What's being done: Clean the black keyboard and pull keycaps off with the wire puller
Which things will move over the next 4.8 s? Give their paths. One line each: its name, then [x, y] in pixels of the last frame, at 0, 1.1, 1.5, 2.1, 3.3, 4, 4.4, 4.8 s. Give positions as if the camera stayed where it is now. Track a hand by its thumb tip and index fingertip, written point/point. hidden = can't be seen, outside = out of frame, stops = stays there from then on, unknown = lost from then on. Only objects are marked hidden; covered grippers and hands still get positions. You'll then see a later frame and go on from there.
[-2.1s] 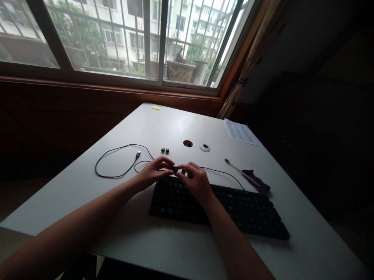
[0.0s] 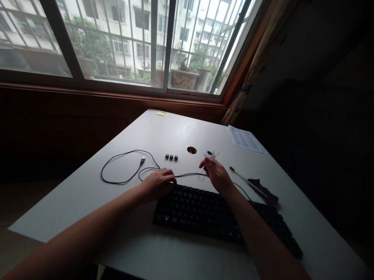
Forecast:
wire keycap puller with black handle: [207, 165] [195, 176] [192, 182] [191, 181] [192, 182] [193, 183] [194, 183] [197, 176]
left hand: [174, 184]/[175, 186] [177, 186]/[178, 187] [177, 186]/[178, 186] [177, 192]/[181, 188] [177, 194]/[184, 192] [177, 194]/[188, 192] [176, 193]/[190, 191] [178, 189]/[185, 187]
right hand: [206, 159]/[201, 168] [187, 179]/[186, 182] [184, 188]/[184, 187] [186, 184]/[184, 186] [186, 184]/[185, 186] [187, 184]/[185, 186] [187, 183]/[187, 186] [188, 180]/[190, 181]

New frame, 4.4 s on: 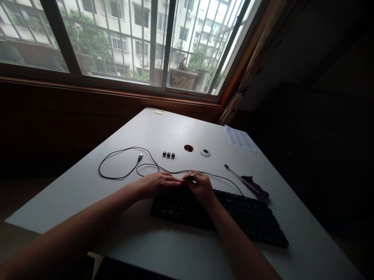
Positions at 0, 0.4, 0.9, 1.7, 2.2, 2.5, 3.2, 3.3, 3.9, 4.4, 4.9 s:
wire keycap puller with black handle: [190, 179] [193, 172] [196, 173] [194, 172] [195, 171] [195, 171] [195, 170] [196, 170] [199, 167] [192, 174] [189, 179]
black keycap: hidden [184, 181] [183, 181] [182, 181] [181, 183] [180, 182] [178, 180] [177, 177] [173, 171] [170, 164] [171, 165]
left hand: [173, 189]/[186, 186] [175, 185]/[182, 182] [178, 184]/[183, 178] [179, 185]/[181, 181] [180, 185]/[180, 183] [179, 184]/[183, 182] [180, 183]/[178, 178] [178, 181]/[177, 175] [176, 176]/[177, 168] [171, 169]/[171, 164] [171, 170]/[173, 165]
right hand: [183, 179]/[183, 181] [184, 176]/[186, 177] [186, 179]/[185, 176] [185, 181]/[185, 176] [184, 181]/[186, 174] [185, 181]/[186, 174] [186, 179]/[189, 177] [187, 179]/[190, 177] [194, 171]/[193, 164] [199, 175]/[193, 174] [196, 178]/[193, 180]

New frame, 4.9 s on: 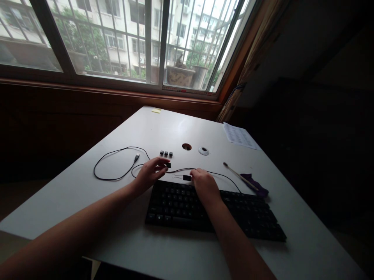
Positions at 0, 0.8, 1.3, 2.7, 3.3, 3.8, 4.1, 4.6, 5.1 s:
black keycap: [168, 165] [170, 168] [173, 174] [175, 155] stops
left hand: [168, 170]/[170, 164] [170, 173]/[171, 168] [173, 177]/[171, 176] [171, 179]/[172, 181] stops
right hand: [194, 177]/[191, 179] [184, 175]/[181, 173] [179, 178]/[176, 175] [178, 156]/[177, 154] [177, 155]/[176, 154] [176, 157]/[175, 153] [176, 156]/[176, 154] [176, 157]/[176, 153] [184, 165]/[186, 166]

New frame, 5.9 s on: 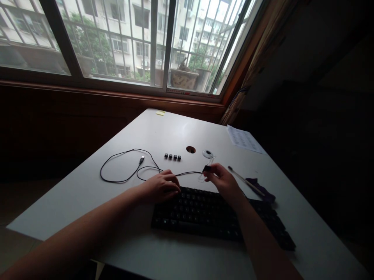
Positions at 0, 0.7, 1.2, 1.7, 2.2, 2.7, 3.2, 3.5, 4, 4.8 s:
wire keycap puller with black handle: [207, 170] [193, 181] [195, 184] [193, 183] [193, 184] [195, 183] [195, 184] [200, 179] [202, 178] [200, 180]
left hand: [177, 194]/[181, 194] [176, 193]/[181, 194] [177, 193]/[182, 194] [177, 192]/[181, 193] [178, 193]/[182, 193] [176, 193]/[182, 193] [176, 195]/[187, 193] [177, 197]/[190, 195] [180, 191]/[184, 186] [186, 191]/[185, 188]
right hand: [204, 173]/[206, 173] [192, 183]/[192, 183] [187, 188]/[186, 188] [186, 186]/[186, 187] [187, 188]/[187, 189] [189, 187]/[189, 188] [190, 186]/[189, 189] [192, 182]/[193, 185] [193, 182]/[194, 183] [189, 186]/[189, 185]

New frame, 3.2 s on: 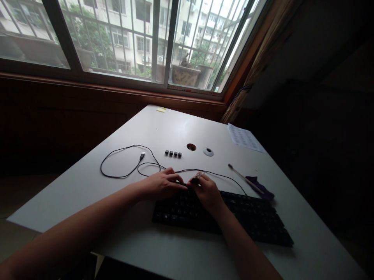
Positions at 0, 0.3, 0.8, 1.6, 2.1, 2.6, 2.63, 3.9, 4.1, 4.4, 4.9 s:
wire keycap puller with black handle: [195, 180] [201, 176] [203, 174] [201, 177] [200, 177] [201, 176] [201, 176] [200, 177] [203, 175] [208, 171] [201, 175]
black keycap: hidden [191, 184] [191, 183] [187, 185] [186, 186] [186, 186] [186, 186] [181, 182] [179, 179] [178, 175] [180, 175]
left hand: [176, 192]/[188, 190] [178, 193]/[190, 191] [180, 187]/[185, 183] [186, 187]/[185, 184] [187, 191]/[184, 186] [186, 191]/[186, 185] [185, 191]/[186, 186] [184, 187]/[183, 177] [182, 187]/[184, 179] [180, 182]/[181, 171] [179, 180]/[181, 174]
right hand: [190, 183]/[190, 186] [193, 179]/[193, 181] [194, 179]/[194, 180] [190, 183]/[190, 181] [191, 184]/[191, 183] [190, 182]/[190, 181] [190, 183]/[190, 181] [190, 183]/[191, 181] [193, 180]/[194, 178] [200, 173]/[199, 175] [193, 176]/[195, 183]

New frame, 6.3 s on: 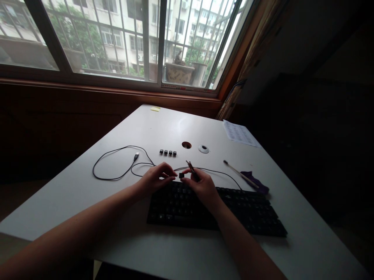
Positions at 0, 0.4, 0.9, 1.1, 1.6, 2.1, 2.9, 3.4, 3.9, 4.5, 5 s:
black wired keyboard: [214, 208] [214, 208] [214, 208] [214, 208] [214, 208] [214, 208] [214, 208] [214, 208] [212, 209] [206, 205] [206, 206]
wire keycap puller with black handle: [195, 175] [196, 152] [187, 148] [186, 148] [186, 149] [198, 146] [244, 178] [244, 179] [287, 188] [270, 189] [240, 174]
black keycap: [181, 176] [187, 155] [180, 154] stops
left hand: [174, 179]/[173, 175] [170, 181]/[174, 181] [170, 181]/[174, 181] [170, 181]/[174, 181] [170, 182]/[173, 182] [170, 178]/[171, 180] [153, 164]/[146, 168] [171, 179]/[170, 179] [180, 203]/[187, 187] [171, 194]/[177, 182] [170, 194]/[175, 184]
right hand: [182, 179]/[183, 174] [187, 158]/[189, 156] [180, 155]/[181, 152] [179, 156]/[180, 153] [179, 156]/[180, 152] [192, 144]/[188, 149] [244, 173]/[233, 179] [235, 175]/[230, 178] [283, 180]/[271, 183] [271, 182]/[260, 186] [231, 171]/[231, 171]

